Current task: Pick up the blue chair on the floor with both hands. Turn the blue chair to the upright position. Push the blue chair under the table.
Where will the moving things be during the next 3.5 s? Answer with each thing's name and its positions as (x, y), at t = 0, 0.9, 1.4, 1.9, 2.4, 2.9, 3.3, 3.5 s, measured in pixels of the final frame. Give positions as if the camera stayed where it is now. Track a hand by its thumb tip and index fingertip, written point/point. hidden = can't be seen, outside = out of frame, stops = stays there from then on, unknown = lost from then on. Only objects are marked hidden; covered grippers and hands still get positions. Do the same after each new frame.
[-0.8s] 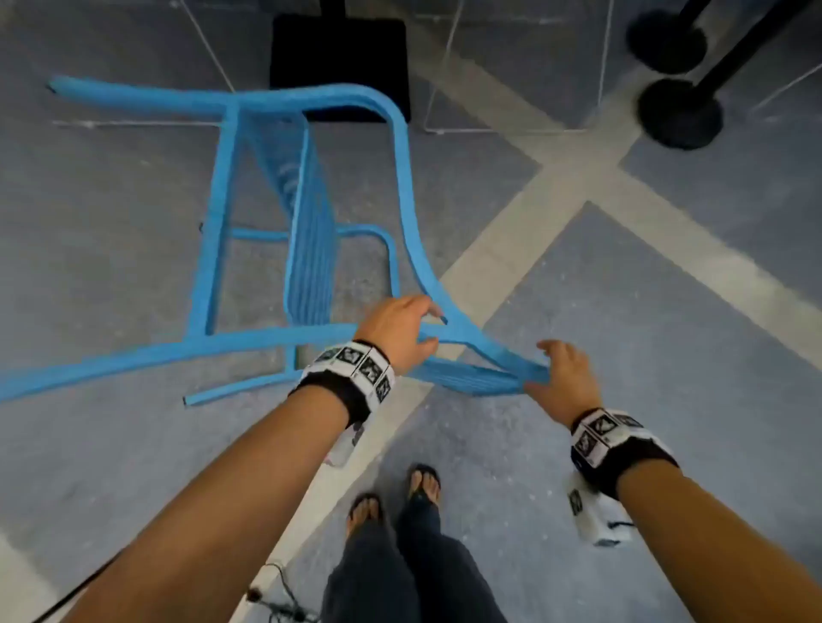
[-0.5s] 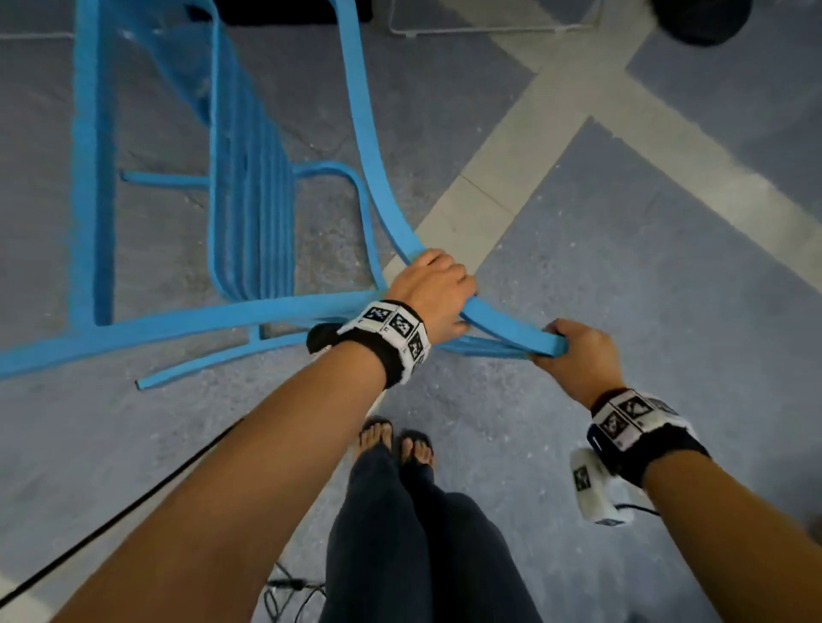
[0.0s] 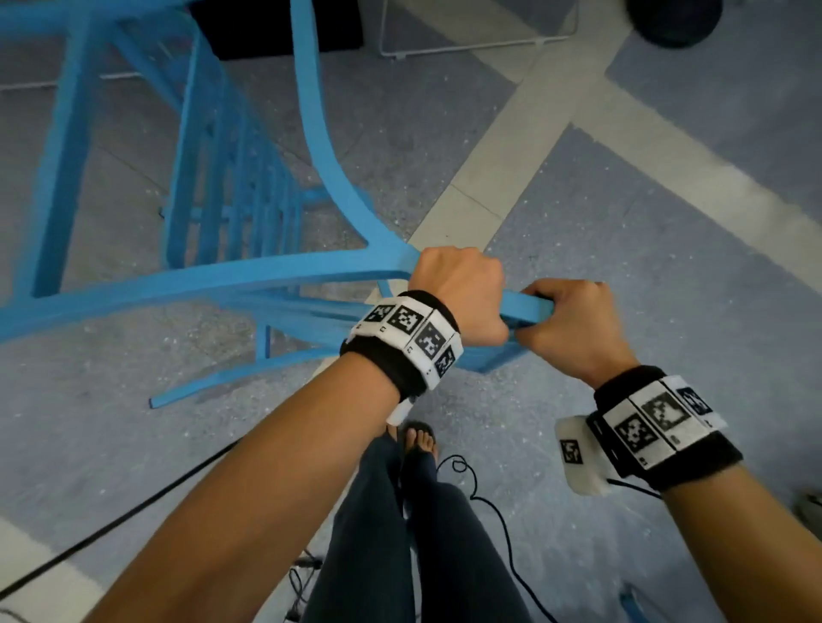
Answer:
blue slatted chair: (250, 218) outside hidden outside (48, 617) (101, 506) outside outside
right hand: (516, 327)/(512, 313) (476, 437)/(490, 434) (514, 493)/(577, 469) (336, 597)/(362, 616) outside/(390, 607) (492, 518)/(507, 495) (349, 157)/(381, 208) outside/(317, 51)

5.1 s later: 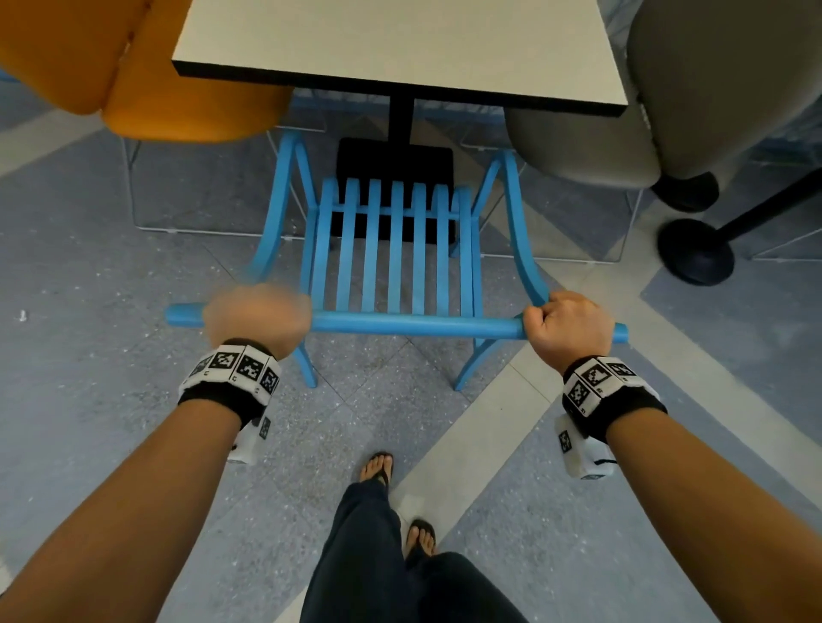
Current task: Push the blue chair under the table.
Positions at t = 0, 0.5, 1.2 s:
blue slatted chair: (390, 267) (394, 240) (386, 251)
left hand: (294, 298)/(283, 329) (300, 265)/(287, 293) (289, 277)/(276, 307)
right hand: (534, 308)/(549, 335) (534, 278)/(545, 304) (564, 294)/(572, 324)

